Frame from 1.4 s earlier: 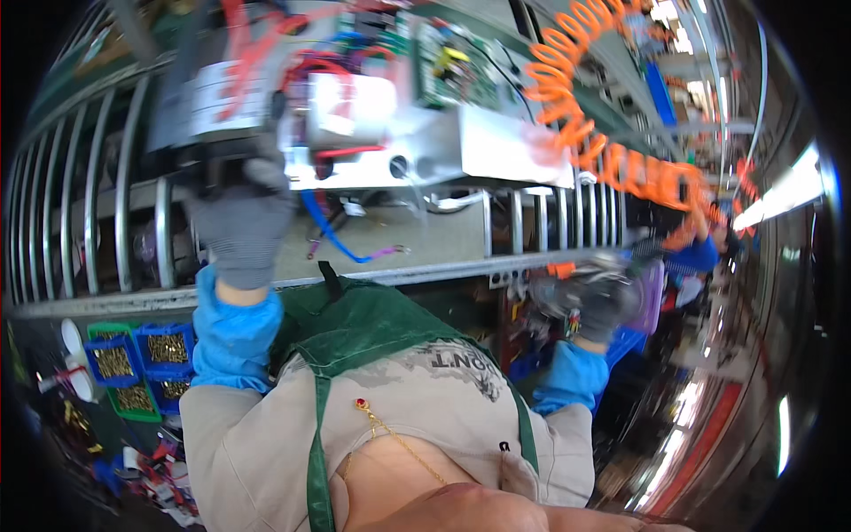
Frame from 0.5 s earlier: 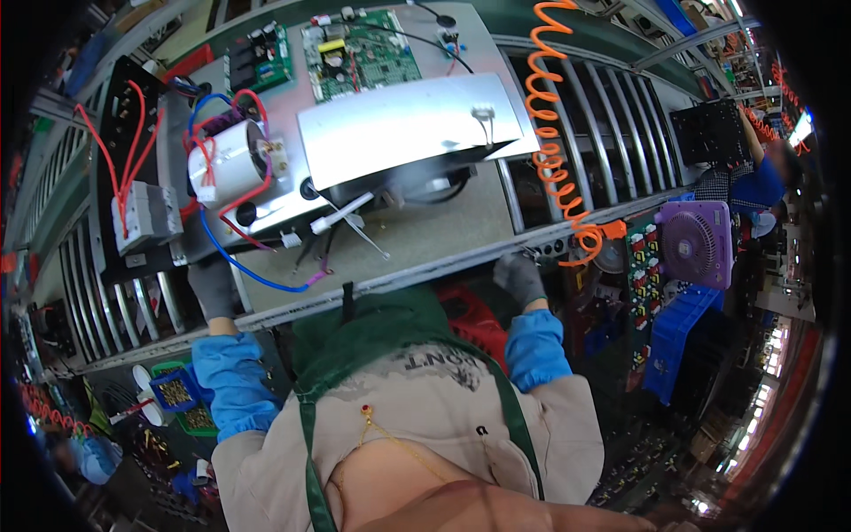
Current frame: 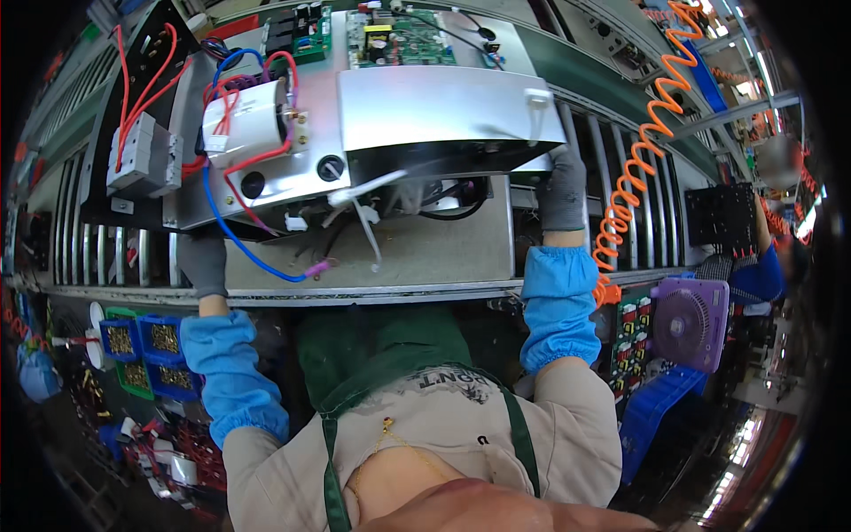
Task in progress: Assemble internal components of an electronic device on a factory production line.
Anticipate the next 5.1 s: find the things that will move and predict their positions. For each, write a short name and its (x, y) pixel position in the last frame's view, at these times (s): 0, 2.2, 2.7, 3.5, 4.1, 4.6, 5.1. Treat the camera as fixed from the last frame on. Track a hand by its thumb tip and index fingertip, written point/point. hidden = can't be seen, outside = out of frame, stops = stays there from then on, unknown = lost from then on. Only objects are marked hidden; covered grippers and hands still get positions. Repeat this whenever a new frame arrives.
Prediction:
metal device chassis: (332, 133) (452, 55) (404, 98) (344, 170) stops
blue wire with purple terminal: (233, 239) (233, 239) (233, 239) (233, 239) (233, 239) (291, 96) (293, 58)
left hand: (214, 220)/(206, 220) (360, 406)/(358, 409) (303, 393)/(306, 392) (302, 203)/(300, 183) (292, 190)/(298, 175) (302, 212)/(298, 195) (293, 235)/(286, 210)
right hand: (552, 140)/(544, 129) (605, 113)/(607, 101) (585, 97)/(577, 100) (320, 188)/(278, 182) (283, 132)/(286, 130) (280, 215)/(281, 192) (276, 214)/(273, 205)

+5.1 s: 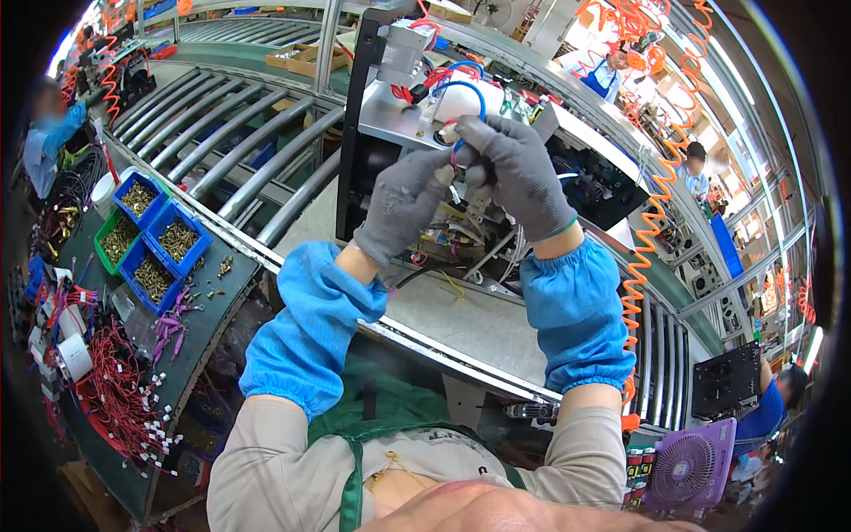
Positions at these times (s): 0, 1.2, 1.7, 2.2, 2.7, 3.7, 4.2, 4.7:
blue wire with purple terminal: (472, 96) (465, 99) (474, 115) (473, 116) (438, 103) (420, 117) hidden hidden
left hand: (440, 171)/(444, 155) (432, 165)/(439, 155) (432, 169)/(426, 168) (426, 168)/(415, 172) (431, 179)/(423, 182) (411, 173)/(406, 156) (378, 191)/(380, 178) (383, 183)/(382, 176)
right hand: (472, 120)/(461, 125) (451, 144)/(444, 132) (474, 175)/(471, 164) (445, 180)/(439, 177) (452, 127)/(457, 120) (431, 176)/(426, 172) (410, 197)/(417, 198) (410, 189)/(411, 189)

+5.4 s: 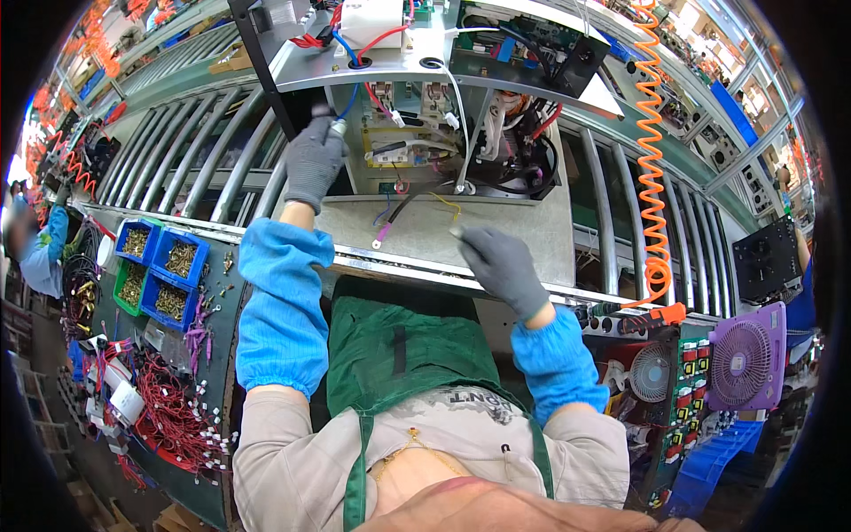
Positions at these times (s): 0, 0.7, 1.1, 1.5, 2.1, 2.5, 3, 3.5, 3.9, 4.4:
green circuit board: hidden hidden (664, 493) (664, 493) (664, 493) (664, 493) (658, 500) (631, 368) (425, 295) (431, 162)
left hand: (335, 130)/(335, 128) (379, 136)/(381, 124) (413, 129)/(395, 112) (381, 156)/(371, 154) (358, 179)/(340, 153) (358, 186)/(349, 163) (357, 166)/(343, 146) (513, 320)/(538, 253) (416, 329)/(419, 272) (417, 190)/(409, 153)
right hand: (465, 250)/(463, 232) (534, 369)/(534, 365) (581, 383)/(581, 383) (687, 363)/(688, 360) (657, 448)/(679, 438) (660, 450)/(679, 441) (649, 508)/(654, 507) (649, 399)/(648, 395) (471, 223)/(455, 207) (446, 172)/(450, 163)

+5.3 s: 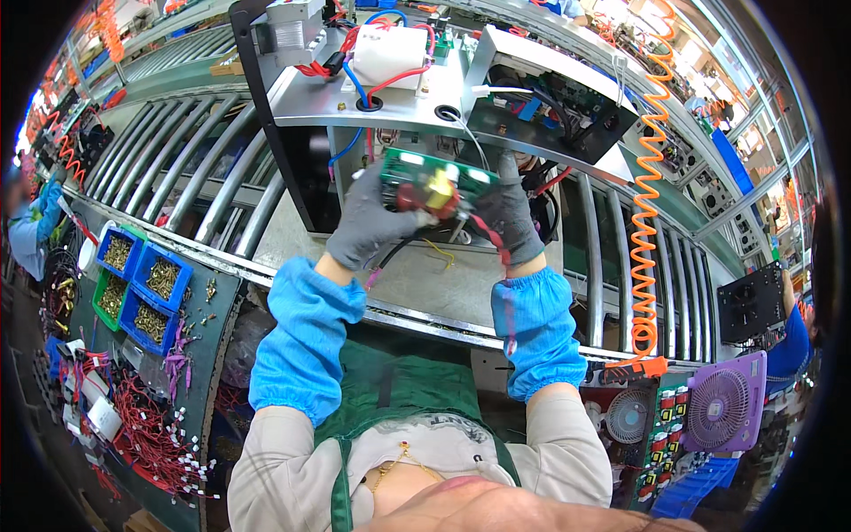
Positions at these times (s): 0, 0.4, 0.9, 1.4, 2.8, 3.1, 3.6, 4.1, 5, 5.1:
green circuit board: (436, 189) (428, 184) (418, 185) (438, 189) (429, 172) (418, 167) (425, 169) stops
left hand: (433, 219)/(425, 172) (415, 214)/(399, 173) (412, 207)/(389, 172) (408, 177)/(398, 138) (370, 140)/(389, 134) (420, 197)/(388, 145) (425, 187)/(380, 136) (403, 178)/(385, 155) (414, 179)/(390, 164) (420, 183)/(394, 166)
right hand: (504, 157)/(464, 155) (482, 148)/(467, 141) (485, 155)/(467, 145) (469, 174)/(474, 150) (460, 167)/(469, 157) (455, 167)/(464, 155) (467, 189)/(473, 161) (460, 175)/(463, 160) (461, 185)/(475, 164) (460, 185)/(468, 167)

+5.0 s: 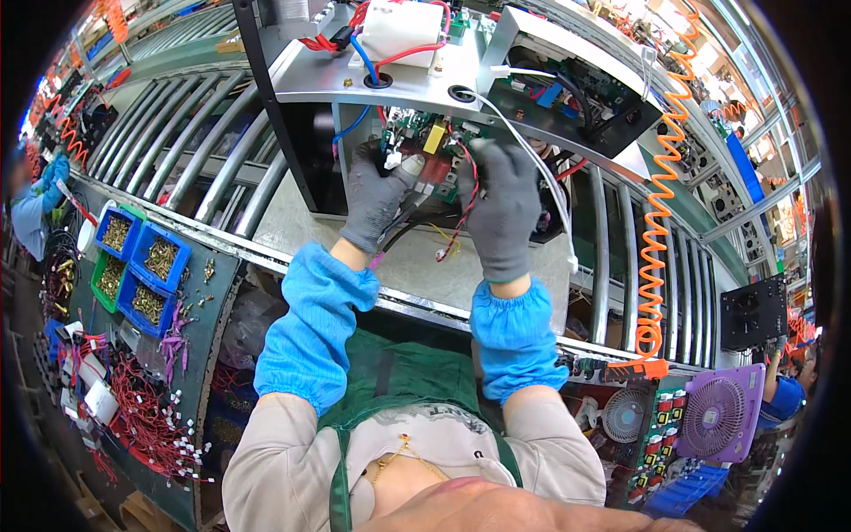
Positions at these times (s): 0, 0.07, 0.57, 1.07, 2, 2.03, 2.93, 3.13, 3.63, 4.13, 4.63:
green circuit board: (429, 153) (432, 152) (417, 140) (428, 128) (427, 138) (434, 140) (427, 134) stops
small black component with thin wires: hidden hidden hidden hidden hidden hidden hidden hidden hidden (78, 368) (43, 386)
left hand: (421, 161)/(396, 144) (427, 165)/(400, 147) (434, 145)/(397, 133) (439, 110)/(415, 99) (414, 147)/(392, 131) (429, 149)/(402, 129) (471, 199)/(467, 193) (472, 182)/(467, 175) (134, 332)/(114, 340) (79, 368)/(78, 361) (40, 389)/(42, 379)
right hand: (470, 168)/(486, 147) (469, 169)/(479, 150) (453, 176)/(453, 160) (338, 178)/(356, 158) (465, 216)/(465, 207) (470, 216)/(468, 206) (482, 194)/(493, 165) (477, 201)/(491, 174) (477, 188)/(477, 160) (470, 205)/(466, 181) (410, 279)/(398, 270)

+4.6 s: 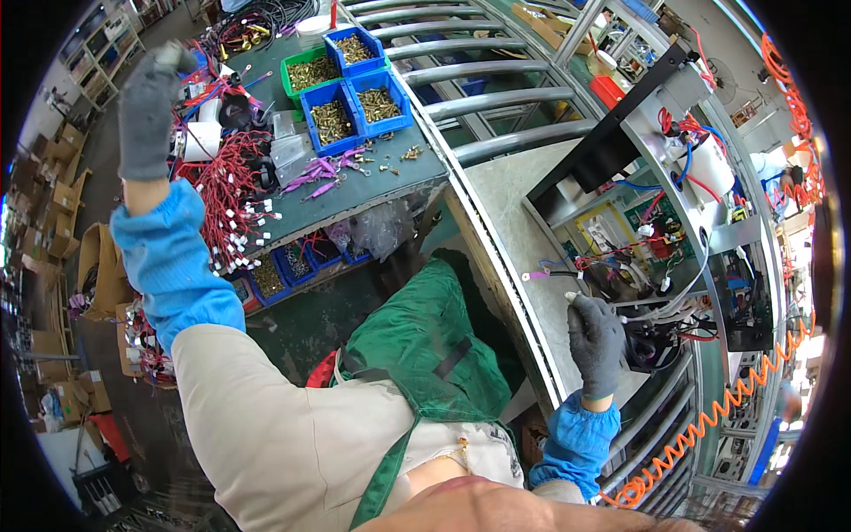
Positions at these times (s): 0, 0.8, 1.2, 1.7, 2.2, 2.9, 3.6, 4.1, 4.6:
small black component with thin wires: (179, 60) (443, 192) (553, 377) (636, 278) (630, 274) (633, 280) hidden hidden hidden
left hand: (174, 57)/(184, 56) (434, 191)/(447, 182) (551, 383)/(560, 376) (635, 277)/(641, 268) (630, 278)/(633, 272) (646, 271)/(639, 264) (617, 291)/(631, 258) (167, 215)/(161, 220) (124, 195)/(132, 193)
right hand: (575, 311)/(576, 298) (548, 330)/(536, 303) (612, 358)/(621, 340) (635, 321)/(648, 310) (636, 292)/(645, 282) (639, 296)/(652, 282) (630, 320)/(644, 313) (631, 344)/(642, 339) (645, 354)/(653, 346)

